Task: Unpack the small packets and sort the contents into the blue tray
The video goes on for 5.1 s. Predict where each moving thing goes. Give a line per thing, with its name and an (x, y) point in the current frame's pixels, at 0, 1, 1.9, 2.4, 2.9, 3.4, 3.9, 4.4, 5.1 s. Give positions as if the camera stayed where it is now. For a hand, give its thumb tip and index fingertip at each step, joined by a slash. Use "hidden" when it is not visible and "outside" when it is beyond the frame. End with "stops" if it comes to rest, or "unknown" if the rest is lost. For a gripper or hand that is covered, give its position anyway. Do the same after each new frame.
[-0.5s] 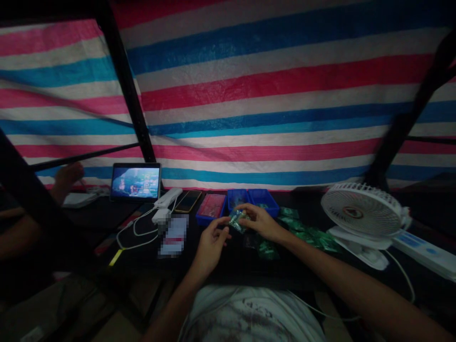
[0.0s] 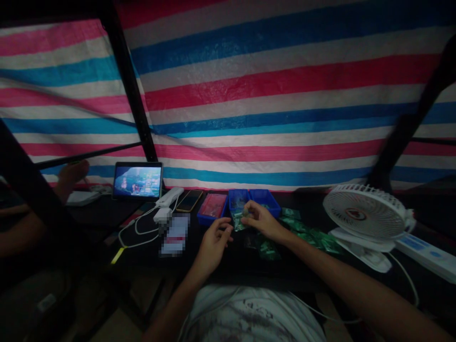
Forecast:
right hand: (240, 219)/(246, 214) (241, 217)/(237, 222) (239, 225)/(238, 216) (239, 224)/(242, 220) (240, 218)/(239, 216) (240, 221)/(239, 217) (239, 226)/(240, 222) stops

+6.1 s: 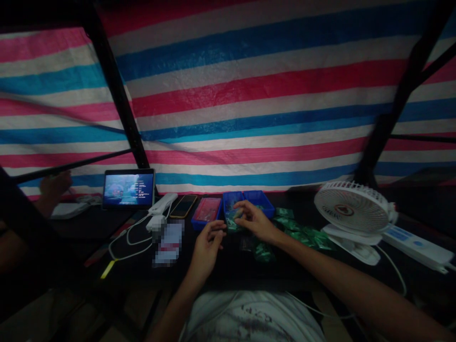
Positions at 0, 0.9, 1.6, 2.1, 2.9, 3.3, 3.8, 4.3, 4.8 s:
small green packet: (232, 220) (232, 226) (249, 202) (256, 202) stops
left hand: (225, 230)/(224, 224) (227, 231)/(227, 226) (225, 231)/(225, 225) (225, 231)/(226, 226) (226, 231)/(226, 226) (226, 231)/(226, 226) (226, 232)/(226, 226) (226, 232)/(223, 224) (229, 232)/(230, 237)
right hand: (235, 220)/(234, 210) (233, 230)/(228, 214) (251, 200)/(246, 196) (261, 198)/(259, 191) (248, 206)/(247, 205) (241, 225)/(245, 219) (244, 226)/(237, 224) (235, 221)/(228, 210) (232, 229)/(228, 223)

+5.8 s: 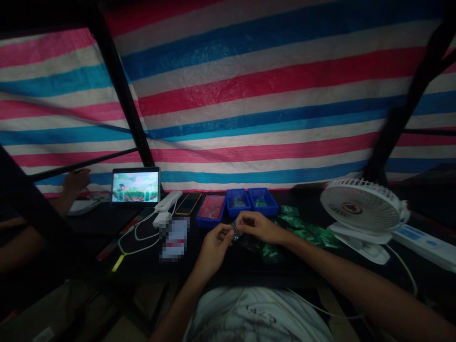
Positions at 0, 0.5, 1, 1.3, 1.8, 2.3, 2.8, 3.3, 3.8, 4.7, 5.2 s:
small dark translucent packet: (235, 231) (234, 231) (235, 230) (236, 229) (236, 230) (240, 202) (237, 202) (237, 202) (237, 202) hidden hidden
right hand: (238, 228)/(239, 229) (237, 232)/(238, 231) (238, 224)/(234, 225) (239, 219)/(234, 224) (237, 227)/(236, 224) (247, 208)/(241, 204) (242, 218)/(236, 206) (243, 217)/(236, 206) (242, 231)/(240, 224) (241, 217)/(236, 216) (240, 219)/(236, 218)

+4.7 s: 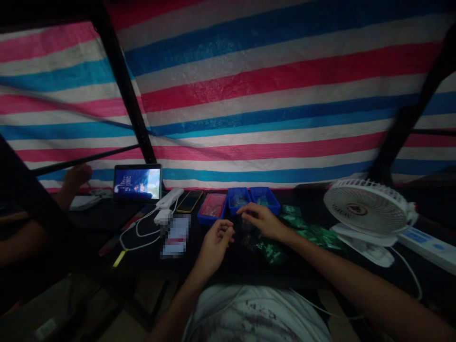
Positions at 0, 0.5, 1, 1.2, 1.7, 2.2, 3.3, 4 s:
right hand: (242, 216)/(237, 215) (241, 217)/(238, 217) (239, 227)/(234, 213) (237, 231)/(236, 228) (238, 227)/(238, 225) (241, 217)/(237, 220) (239, 223)/(236, 223) (241, 223)/(241, 223)

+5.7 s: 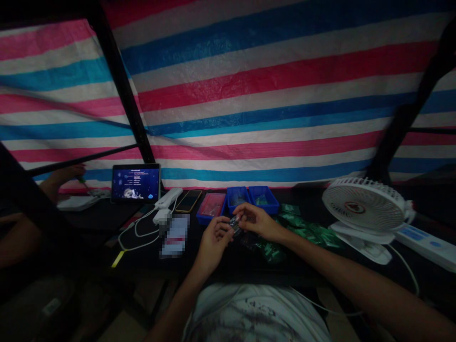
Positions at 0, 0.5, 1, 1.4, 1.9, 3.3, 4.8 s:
small dark translucent packet: (235, 224) (236, 229) (238, 230) (235, 227) (239, 204) (237, 199) hidden
right hand: (238, 225)/(235, 214) (238, 227)/(238, 225) (238, 224)/(237, 227) (239, 221)/(235, 221) (246, 209)/(242, 210) (245, 215)/(240, 207) (232, 225)/(234, 222)

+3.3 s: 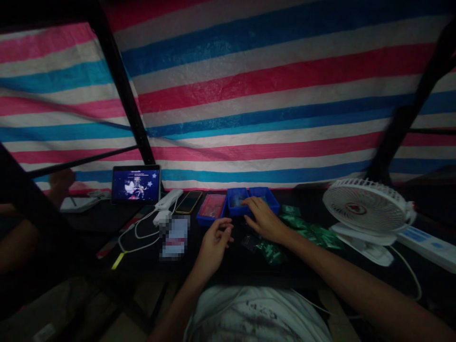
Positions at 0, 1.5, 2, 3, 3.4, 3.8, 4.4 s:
left hand: (231, 228)/(231, 222) (232, 228)/(230, 231) (234, 230)/(231, 231) (230, 228)/(227, 221) (232, 228)/(230, 222) stops
right hand: (246, 217)/(240, 208) (232, 226)/(234, 224) (238, 224)/(240, 225) (237, 224)/(237, 217) (237, 226)/(236, 222) (237, 222)/(232, 222) (240, 218)/(234, 219)

